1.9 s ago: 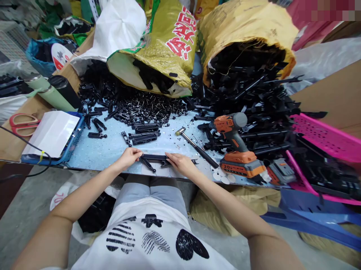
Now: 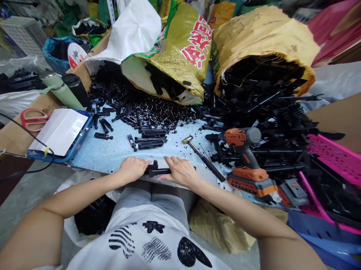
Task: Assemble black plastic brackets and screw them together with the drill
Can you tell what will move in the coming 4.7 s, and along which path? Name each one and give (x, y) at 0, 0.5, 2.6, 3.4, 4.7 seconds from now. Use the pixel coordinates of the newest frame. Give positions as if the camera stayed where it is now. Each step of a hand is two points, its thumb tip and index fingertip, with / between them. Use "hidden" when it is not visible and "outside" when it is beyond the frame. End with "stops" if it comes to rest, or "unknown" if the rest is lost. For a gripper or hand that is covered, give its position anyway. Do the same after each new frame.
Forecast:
black plastic folding bracket: (155, 170) (157, 174) (171, 222) (147, 148) (147, 148)
left hand: (150, 164)/(141, 166) (153, 165)/(144, 168) (158, 216)/(161, 193) (119, 113)/(121, 112) unknown
right hand: (158, 176)/(167, 165) (158, 180)/(157, 167) (167, 197)/(153, 182) (161, 87)/(165, 83) (170, 162)/(166, 151)

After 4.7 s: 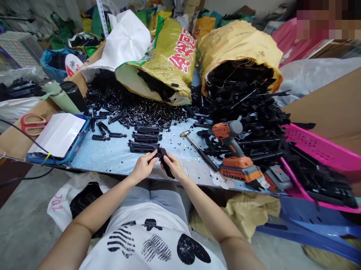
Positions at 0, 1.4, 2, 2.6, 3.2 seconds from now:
black plastic folding bracket: (165, 162) (166, 154) (161, 167) (163, 166) (159, 163)
right hand: (164, 156)/(161, 148) (168, 163)/(167, 155) (169, 173)/(174, 170) (172, 170)/(176, 167) (191, 123)/(193, 123)

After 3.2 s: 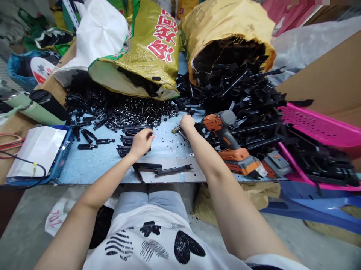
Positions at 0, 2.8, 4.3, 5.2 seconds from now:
black plastic folding bracket: (149, 168) (138, 155) (131, 162) (131, 162)
black plastic folding bracket: hidden hidden (166, 160) (166, 175)
left hand: (154, 137)/(154, 135) (142, 161)/(140, 151) (152, 182)/(155, 176) (156, 170)/(157, 161)

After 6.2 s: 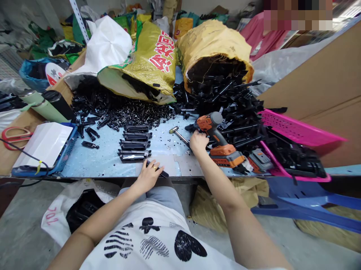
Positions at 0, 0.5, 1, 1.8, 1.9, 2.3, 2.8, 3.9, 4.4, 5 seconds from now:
small hammer with black handle: (183, 140) (183, 140) (183, 140) (183, 140) (183, 140) (183, 140) (183, 140) (182, 144) (174, 163) (182, 154)
black plastic folding bracket: (160, 172) (149, 167) (153, 170) (154, 168) (155, 167) (150, 166) (143, 164) (146, 166) (144, 166) (143, 170)
left hand: (155, 174)/(162, 167) (155, 168)/(157, 163) (159, 177)/(155, 162) (160, 176)/(158, 161) (159, 176)/(160, 161) (142, 181)/(143, 172) (129, 166)/(131, 160) (173, 189)/(167, 165) (172, 189)/(166, 166) (147, 176)/(144, 162)
right hand: (194, 136)/(196, 132) (178, 178)/(176, 172) (168, 175)/(169, 169) (169, 172)/(171, 167) (170, 171)/(172, 167) (167, 172)/(171, 169) (157, 165)/(161, 164) (184, 144)/(184, 147) (173, 166)/(176, 168) (158, 168)/(156, 168)

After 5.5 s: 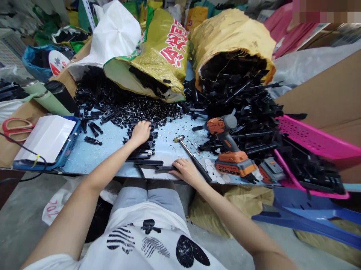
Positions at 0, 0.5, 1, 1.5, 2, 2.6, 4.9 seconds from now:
orange and grey cordless drill: (227, 140) (227, 140) (227, 140) (227, 140) (227, 140) (227, 140) (150, 107)
black plastic folding bracket: (150, 165) (150, 165) (150, 165) (148, 164) (148, 165) (149, 165) (122, 169)
left hand: (150, 130)/(151, 126) (144, 118)/(146, 118) (146, 118)/(148, 117) (131, 159)/(134, 160) (130, 161)/(135, 163) (138, 163)/(139, 159) (161, 139)/(151, 129)
right hand: (169, 172)/(173, 167) (173, 121)/(171, 120) (168, 150)/(168, 149) (165, 163)/(166, 166) (161, 163)/(162, 163) (162, 164)/(161, 164) (141, 117)/(145, 114)

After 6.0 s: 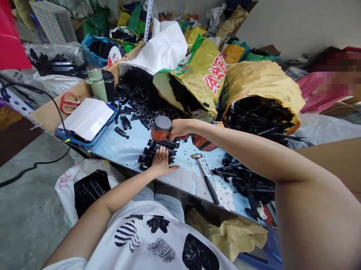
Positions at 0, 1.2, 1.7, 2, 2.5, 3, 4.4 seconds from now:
orange and grey cordless drill: (178, 131) (164, 156) (195, 135) (209, 126) (209, 124) hidden (205, 164)
left hand: (179, 166)/(167, 150) (177, 168)/(169, 153) (163, 174)/(165, 159) stops
right hand: (171, 142)/(171, 140) (161, 162)/(161, 159) unknown

